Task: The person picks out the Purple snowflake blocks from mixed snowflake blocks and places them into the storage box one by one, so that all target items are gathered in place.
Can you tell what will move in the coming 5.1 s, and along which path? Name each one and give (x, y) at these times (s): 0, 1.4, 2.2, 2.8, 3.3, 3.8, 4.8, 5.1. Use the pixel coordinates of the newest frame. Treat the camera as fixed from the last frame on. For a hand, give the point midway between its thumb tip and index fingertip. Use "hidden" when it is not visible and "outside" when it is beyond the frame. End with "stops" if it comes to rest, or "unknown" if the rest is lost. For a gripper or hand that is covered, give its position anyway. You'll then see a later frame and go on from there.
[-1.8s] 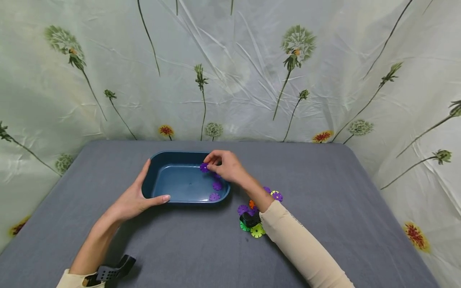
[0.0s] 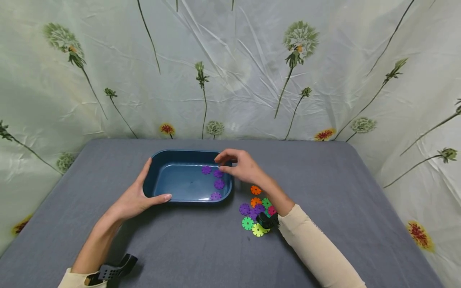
purple snowflake block: (268, 190) (268, 190) (268, 190) (268, 190) (267, 188) (262, 184) (243, 169) (236, 168)
right hand: (215, 166) (253, 171) (266, 184) (265, 193) (265, 190) (261, 184) (243, 168) (235, 167)

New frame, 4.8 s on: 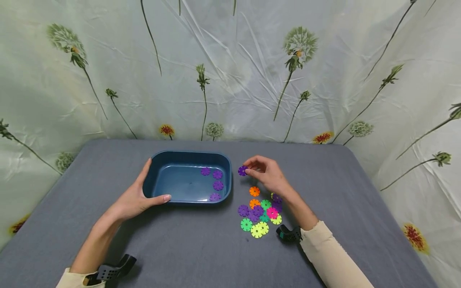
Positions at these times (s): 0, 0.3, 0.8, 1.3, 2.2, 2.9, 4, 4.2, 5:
purple snowflake block: (243, 170) (235, 170) (227, 166) (219, 167) (210, 168) (206, 173) (206, 182) stops
right hand: (243, 169) (235, 168) (226, 166) (218, 166) (208, 167) (205, 173) (206, 173) (209, 171) (225, 174)

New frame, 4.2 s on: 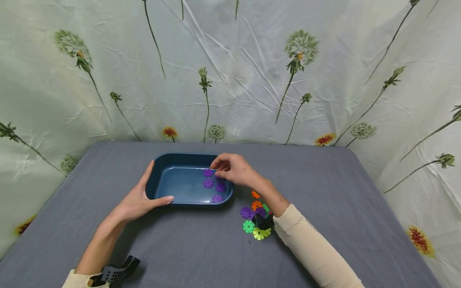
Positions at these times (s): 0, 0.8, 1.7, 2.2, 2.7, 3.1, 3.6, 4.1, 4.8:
purple snowflake block: (246, 213) (246, 213) (246, 213) (246, 213) (246, 213) (245, 212) (244, 206) (240, 188) (231, 177)
right hand: (212, 173) (227, 176) (243, 193) (245, 203) (244, 211) (244, 215) (243, 207) (239, 188) (230, 177)

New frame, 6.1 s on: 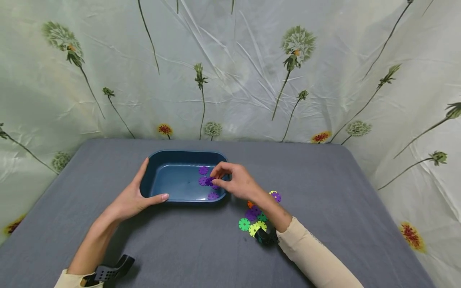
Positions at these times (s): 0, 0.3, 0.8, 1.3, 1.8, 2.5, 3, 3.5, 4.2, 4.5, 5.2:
purple snowflake block: (210, 181) (207, 182) (203, 186) (202, 192) (202, 194) stops
right hand: (209, 182) (206, 183) (202, 186) (201, 191) (201, 193) (202, 186) (211, 184) (226, 184) (242, 190) (247, 192) (253, 203)

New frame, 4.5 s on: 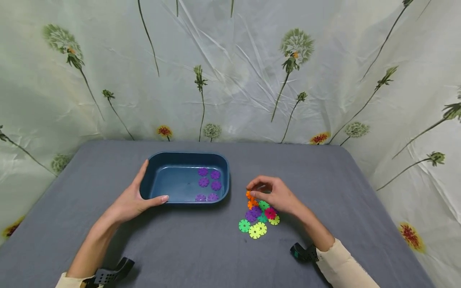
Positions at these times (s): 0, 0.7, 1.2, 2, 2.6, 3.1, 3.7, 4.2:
purple snowflake block: (256, 211) (256, 211) (256, 211) (252, 206) (251, 206) (248, 200) (242, 184) (236, 178)
right hand: (247, 194) (253, 204) (253, 209) (249, 208) (249, 207) (245, 201) (240, 183) (235, 178)

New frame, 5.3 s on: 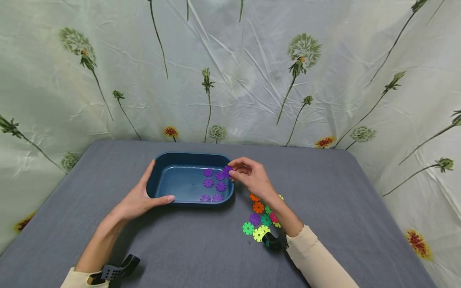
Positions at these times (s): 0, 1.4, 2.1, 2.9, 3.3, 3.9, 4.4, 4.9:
purple snowflake block: (228, 171) (210, 167) (204, 169) (197, 172) (193, 175) stops
right hand: (227, 171) (208, 167) (202, 169) (195, 170) (195, 172) (196, 172) (206, 171) (217, 173)

